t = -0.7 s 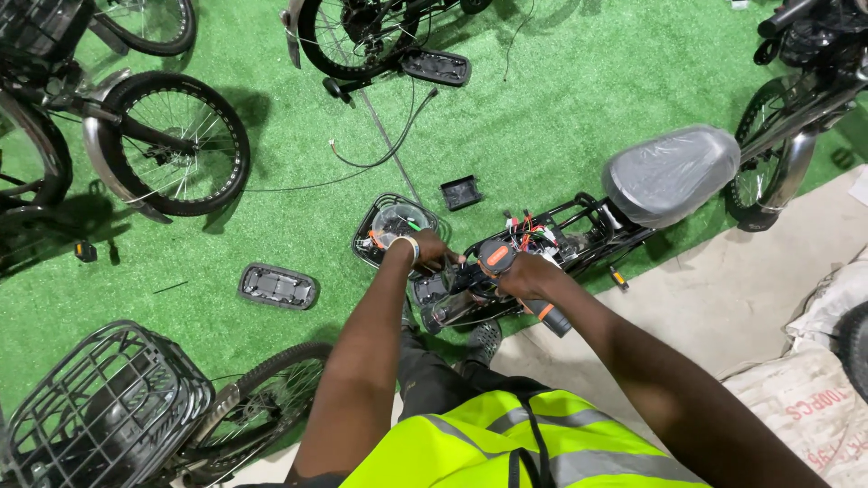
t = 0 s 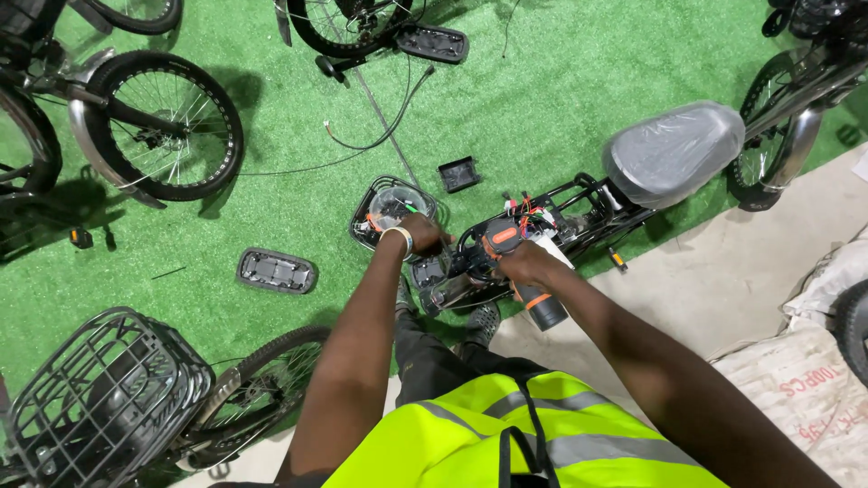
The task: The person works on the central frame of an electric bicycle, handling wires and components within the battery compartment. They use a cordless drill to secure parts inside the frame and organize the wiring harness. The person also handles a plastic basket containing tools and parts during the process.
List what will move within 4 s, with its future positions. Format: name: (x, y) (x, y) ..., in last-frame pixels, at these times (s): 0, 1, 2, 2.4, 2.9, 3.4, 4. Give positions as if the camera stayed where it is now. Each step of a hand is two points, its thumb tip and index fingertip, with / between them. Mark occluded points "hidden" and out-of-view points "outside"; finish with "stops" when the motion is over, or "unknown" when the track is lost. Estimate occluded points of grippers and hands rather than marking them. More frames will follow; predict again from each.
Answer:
orange and black cordless drill: (507, 247) (511, 258) (351, 151) (314, 167) (322, 181) (347, 174) (377, 189)
left hand: (450, 238)/(444, 244) (437, 218)/(441, 232) (285, 113)/(296, 116) (246, 111)/(265, 127) (273, 144)/(280, 146) (301, 122)/(302, 118) (317, 156)/(320, 162)
right hand: (493, 271)/(506, 266) (484, 276)/(490, 273) (307, 138)/(311, 161) (277, 157)/(289, 179) (287, 169)/(313, 186) (320, 179)/(337, 184) (356, 185)/(377, 199)

